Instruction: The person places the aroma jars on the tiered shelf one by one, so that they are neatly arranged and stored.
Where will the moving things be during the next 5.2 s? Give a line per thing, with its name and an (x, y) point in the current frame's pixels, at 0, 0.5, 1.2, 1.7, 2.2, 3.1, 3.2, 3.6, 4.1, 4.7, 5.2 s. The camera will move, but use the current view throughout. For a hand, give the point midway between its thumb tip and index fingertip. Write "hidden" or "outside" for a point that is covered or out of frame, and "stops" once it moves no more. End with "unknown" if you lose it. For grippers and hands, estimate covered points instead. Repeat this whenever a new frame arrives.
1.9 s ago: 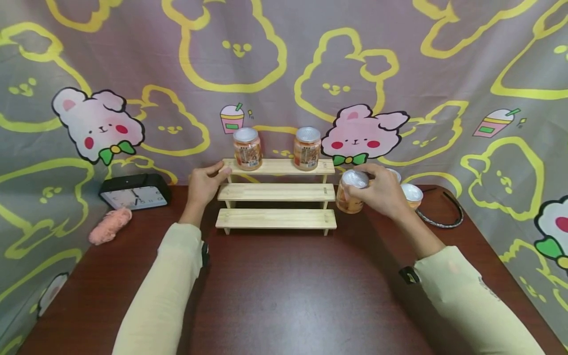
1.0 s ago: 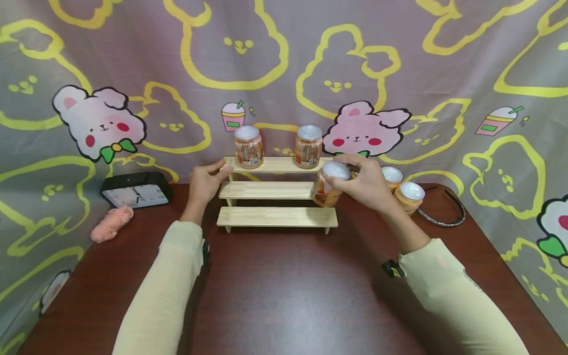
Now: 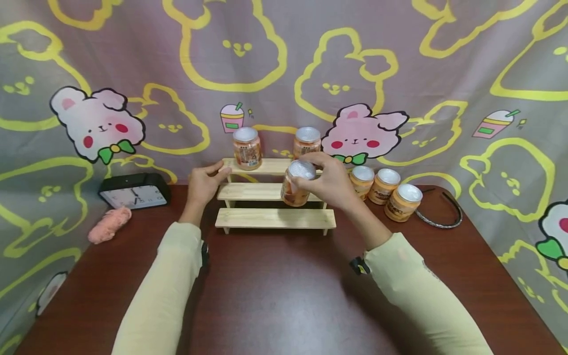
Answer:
orange aroma jar with silver lid: (298, 183) (283, 182) (272, 179) (268, 178) stops
right hand: (294, 170) (279, 169) (267, 166) (261, 166) (258, 166) (260, 161) (261, 160) (270, 159) (289, 162) (314, 165) (342, 164)

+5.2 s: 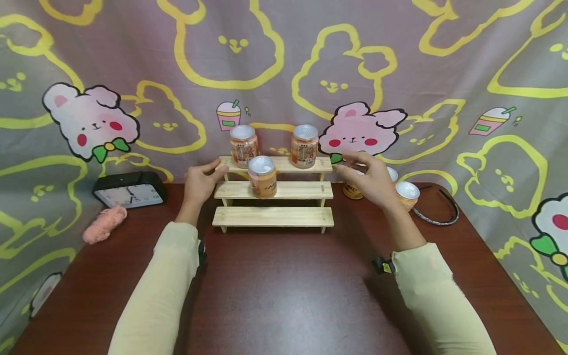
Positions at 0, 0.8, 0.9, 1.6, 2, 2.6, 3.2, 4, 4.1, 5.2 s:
orange aroma jar with silver lid: (406, 197) (406, 197) (406, 197) (406, 197) (398, 202) (398, 201) (398, 201) (387, 197) (386, 197) (365, 192)
right hand: (339, 162) (383, 164) (387, 167) (400, 178) (400, 187) (401, 189) (402, 190) (393, 186) (393, 185) (370, 178)

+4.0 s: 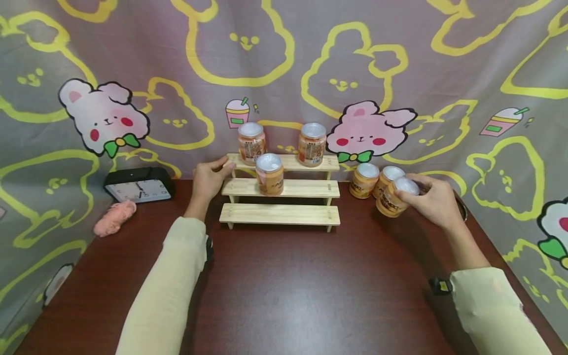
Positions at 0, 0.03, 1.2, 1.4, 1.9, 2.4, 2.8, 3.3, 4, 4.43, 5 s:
orange aroma jar with silver lid: (396, 197) (395, 197) (374, 192) (370, 191) (360, 189) (347, 186) (334, 182) (322, 180) (308, 180) (301, 178) (298, 175)
right hand: (401, 186) (401, 186) (378, 178) (375, 177) (364, 177) (348, 174) (334, 171) (320, 169) (304, 168) (296, 166) (293, 162)

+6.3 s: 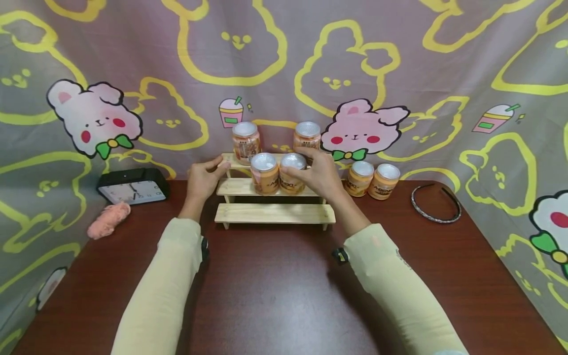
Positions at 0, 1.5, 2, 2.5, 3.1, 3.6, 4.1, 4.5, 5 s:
right hand: (288, 159) (337, 158) (355, 160) (371, 159) (386, 162) (389, 166) (387, 169) stops

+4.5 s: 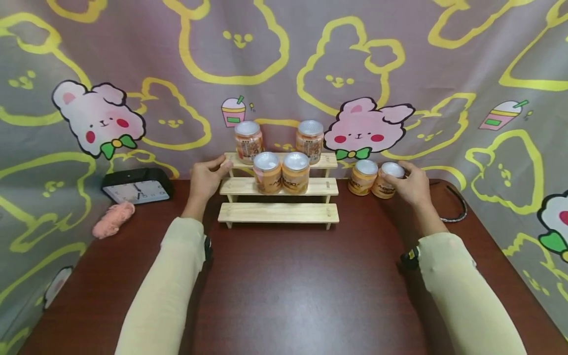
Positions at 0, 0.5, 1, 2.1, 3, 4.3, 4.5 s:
orange aroma jar with silver lid: (387, 180) (389, 182) (389, 181) (370, 183) (349, 189) (313, 203) (307, 205)
right hand: (390, 168) (393, 170) (392, 167) (373, 171) (351, 175) (312, 192) (306, 194)

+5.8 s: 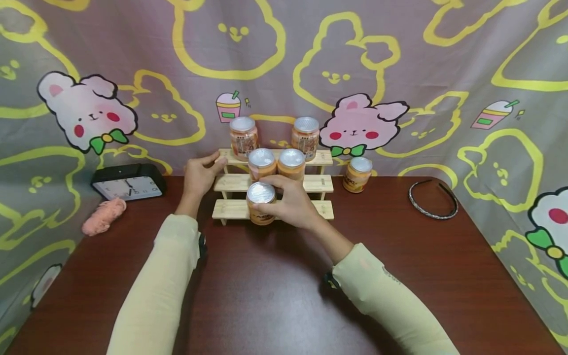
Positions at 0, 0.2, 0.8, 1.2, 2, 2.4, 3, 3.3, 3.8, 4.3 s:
orange aroma jar with silver lid: (261, 203) (256, 204) (247, 203) (242, 202) (238, 198) stops
right hand: (255, 194) (250, 194) (240, 193) (235, 191) (231, 189) (231, 189) (238, 187) (245, 188) (269, 193) (292, 188)

